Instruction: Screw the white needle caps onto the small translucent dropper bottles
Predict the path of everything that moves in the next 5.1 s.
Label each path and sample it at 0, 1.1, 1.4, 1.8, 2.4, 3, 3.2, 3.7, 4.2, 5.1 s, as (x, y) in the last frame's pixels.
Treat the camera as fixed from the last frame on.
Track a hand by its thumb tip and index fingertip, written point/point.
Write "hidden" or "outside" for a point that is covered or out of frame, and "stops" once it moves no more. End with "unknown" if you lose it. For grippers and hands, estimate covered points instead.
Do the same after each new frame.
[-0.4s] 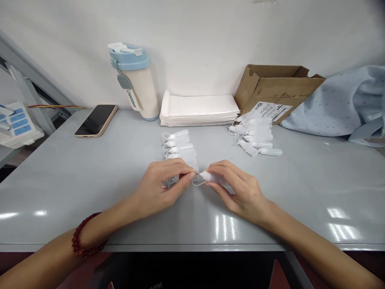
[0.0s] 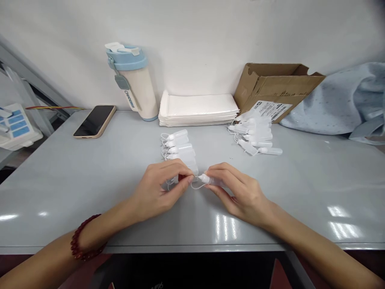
small translucent dropper bottle with white cap: (212, 180) (207, 170) (181, 142) stops
small translucent dropper bottle with white cap: (247, 148) (247, 148) (247, 148) (248, 146) (231, 151) (212, 169) (211, 169) (210, 171) stops
left hand: (191, 177)/(195, 184) (182, 166)/(184, 171) (167, 143)/(167, 145) (163, 142)/(166, 145) (173, 153)/(178, 154) (184, 160)/(187, 166) (188, 165)/(191, 173) (189, 168)/(191, 178) (191, 172)/(193, 181) (191, 170)/(192, 180)
right hand: (210, 186)/(205, 179) (212, 182)/(207, 168) (237, 151)/(236, 139) (247, 150)/(247, 143) (233, 156)/(231, 149) (220, 175)/(212, 164) (218, 176)/(212, 165) (219, 178)/(210, 168) (217, 180)/(207, 171) (218, 180)/(205, 172)

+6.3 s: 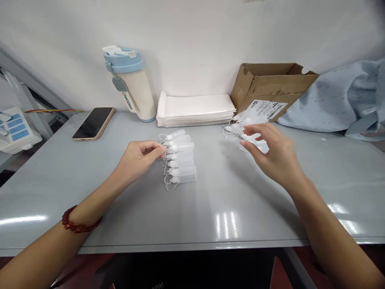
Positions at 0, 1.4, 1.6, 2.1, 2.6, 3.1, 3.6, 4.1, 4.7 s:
small translucent dropper bottle with white cap: (257, 144) (220, 170) (218, 172) (215, 173) (212, 175) (212, 176) (211, 180) (209, 183) (210, 167)
left hand: (166, 149)/(164, 158) (187, 172)/(190, 172) (187, 173)/(190, 178) (190, 174)/(194, 179) (191, 178)/(195, 185) (191, 178)/(195, 185) (191, 182)/(194, 190) (191, 187)/(195, 191) (184, 171)/(187, 177)
right hand: (244, 142)/(242, 131) (219, 177)/(210, 170) (217, 179)/(207, 172) (218, 180)/(204, 171) (215, 182)/(201, 172) (215, 183)/(200, 173) (214, 186)/(199, 179) (212, 187)/(197, 180) (219, 175)/(211, 163)

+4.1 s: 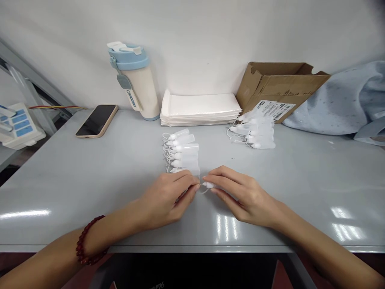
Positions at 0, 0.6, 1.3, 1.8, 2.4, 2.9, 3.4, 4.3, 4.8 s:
small translucent dropper bottle with white cap: (214, 185) (215, 169) (213, 174) (191, 152) (188, 156) stops
small translucent dropper bottle with white cap: (264, 144) (264, 144) (264, 144) (264, 144) (265, 146) (268, 146) (260, 156) (220, 182) (219, 177)
left hand: (195, 188)/(199, 192) (188, 172)/(191, 179) (191, 178)/(194, 185) (172, 155)/(171, 162) (172, 157)/(171, 165) (167, 150)/(165, 158) (166, 149)/(166, 156) (186, 170)/(188, 177) (191, 178)/(194, 185)
right hand: (217, 190)/(201, 182) (224, 177)/(216, 165) (224, 179)/(215, 169) (234, 159)/(228, 146) (269, 149)/(263, 146) (270, 149)/(270, 142) (257, 157)/(255, 157) (224, 186)/(212, 181) (223, 182)/(214, 178)

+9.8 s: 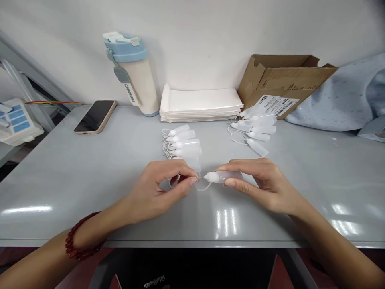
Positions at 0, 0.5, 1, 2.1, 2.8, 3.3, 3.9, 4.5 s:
small translucent dropper bottle with white cap: (222, 177) (221, 178) (219, 177) (215, 174) (193, 163) (189, 164) (187, 164) (186, 164)
left hand: (193, 179)/(197, 186) (193, 181)/(198, 187) (193, 179)/(199, 183) (190, 176)/(194, 177) (174, 162)/(174, 169) (172, 160)/(172, 168) (172, 162)/(169, 173) (168, 159)/(169, 171)
right hand: (227, 181)/(215, 177) (225, 184)/(214, 178) (225, 183)/(212, 176) (219, 180)/(209, 173) (214, 169)/(209, 165) (207, 169)/(205, 162) (206, 168)/(203, 163) (207, 166)/(204, 161)

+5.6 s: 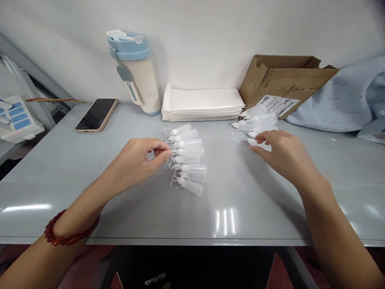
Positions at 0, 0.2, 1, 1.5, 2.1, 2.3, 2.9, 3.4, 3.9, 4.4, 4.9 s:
small translucent dropper bottle with white cap: (259, 145) (259, 145) (230, 162) (227, 170) (225, 177) (226, 177) (222, 178) (218, 178) (218, 169) (215, 175) (210, 174)
left hand: (171, 153)/(170, 158) (172, 152)/(172, 158) (189, 164)/(189, 161) (196, 170)/(195, 176) (198, 174)/(201, 181) (198, 175)/(201, 182) (199, 177)/(203, 181) (195, 180)/(202, 182) (192, 169)/(194, 173) (193, 175)/(197, 180) (190, 175)/(194, 176)
right hand: (250, 145)/(255, 144) (252, 147)/(261, 149) (224, 166)/(221, 158) (225, 175)/(212, 168) (224, 179)/(211, 172) (224, 179)/(210, 173) (221, 183)/(207, 175) (218, 186)/(206, 177) (224, 176)/(213, 168) (221, 181)/(210, 174) (214, 184)/(207, 173)

